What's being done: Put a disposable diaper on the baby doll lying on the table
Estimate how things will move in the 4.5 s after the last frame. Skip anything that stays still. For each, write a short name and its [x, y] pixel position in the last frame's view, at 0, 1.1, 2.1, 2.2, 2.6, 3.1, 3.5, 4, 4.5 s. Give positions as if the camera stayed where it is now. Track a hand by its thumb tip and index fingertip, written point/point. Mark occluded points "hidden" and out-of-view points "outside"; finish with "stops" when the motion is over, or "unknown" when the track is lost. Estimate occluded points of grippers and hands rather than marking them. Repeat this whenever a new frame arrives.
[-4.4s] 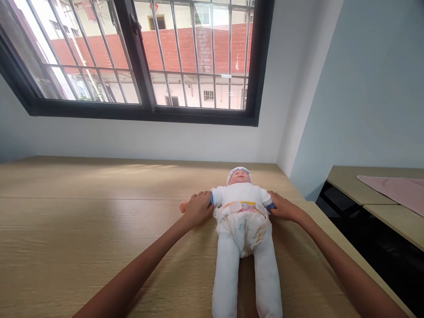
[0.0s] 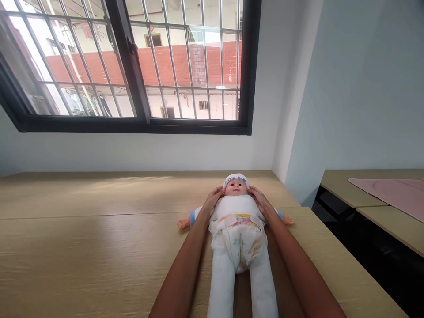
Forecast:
left hand: [226, 190]/[226, 188] [226, 190]/[228, 191] [227, 185]/[228, 182] [227, 185]/[228, 183] [225, 185]/[226, 184] [221, 182]/[226, 185] [225, 187]/[225, 189] [224, 194]/[226, 192] [224, 193]/[226, 192]

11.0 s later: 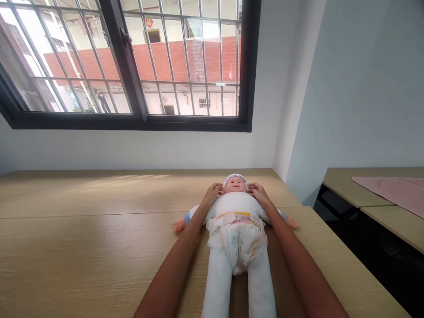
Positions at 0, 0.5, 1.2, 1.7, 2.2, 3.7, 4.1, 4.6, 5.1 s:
left hand: [221, 188]/[225, 186] [224, 186]/[227, 182] [226, 185]/[228, 182] [224, 184]/[225, 185] [228, 181]/[228, 182] [222, 187]/[222, 188] [221, 193]/[221, 192] [221, 191]/[219, 193] [222, 183]/[224, 187]
right hand: [249, 190]/[247, 186] [248, 187]/[245, 182] [246, 186]/[243, 180] [245, 183]/[245, 182] [242, 178]/[242, 178] [245, 181]/[243, 180] [247, 185]/[247, 186] [249, 187]/[248, 188] [249, 180]/[246, 183]

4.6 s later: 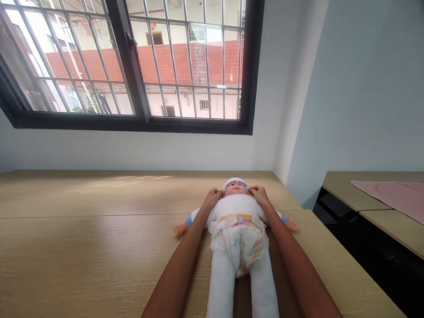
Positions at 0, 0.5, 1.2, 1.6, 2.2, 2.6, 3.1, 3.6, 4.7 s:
left hand: [223, 193]/[221, 195] [224, 185]/[226, 189] [222, 183]/[227, 188] [218, 181]/[225, 190] [223, 182]/[228, 185] [224, 184]/[228, 185] [228, 186]/[228, 185] [228, 180]/[225, 182] [229, 183]/[230, 182]
right hand: [250, 190]/[249, 190] [251, 183]/[248, 185] [250, 183]/[245, 182] [249, 183]/[244, 181] [248, 183]/[243, 181] [248, 184]/[244, 181] [246, 184]/[245, 182] [244, 179]/[245, 180] [245, 180]/[243, 180]

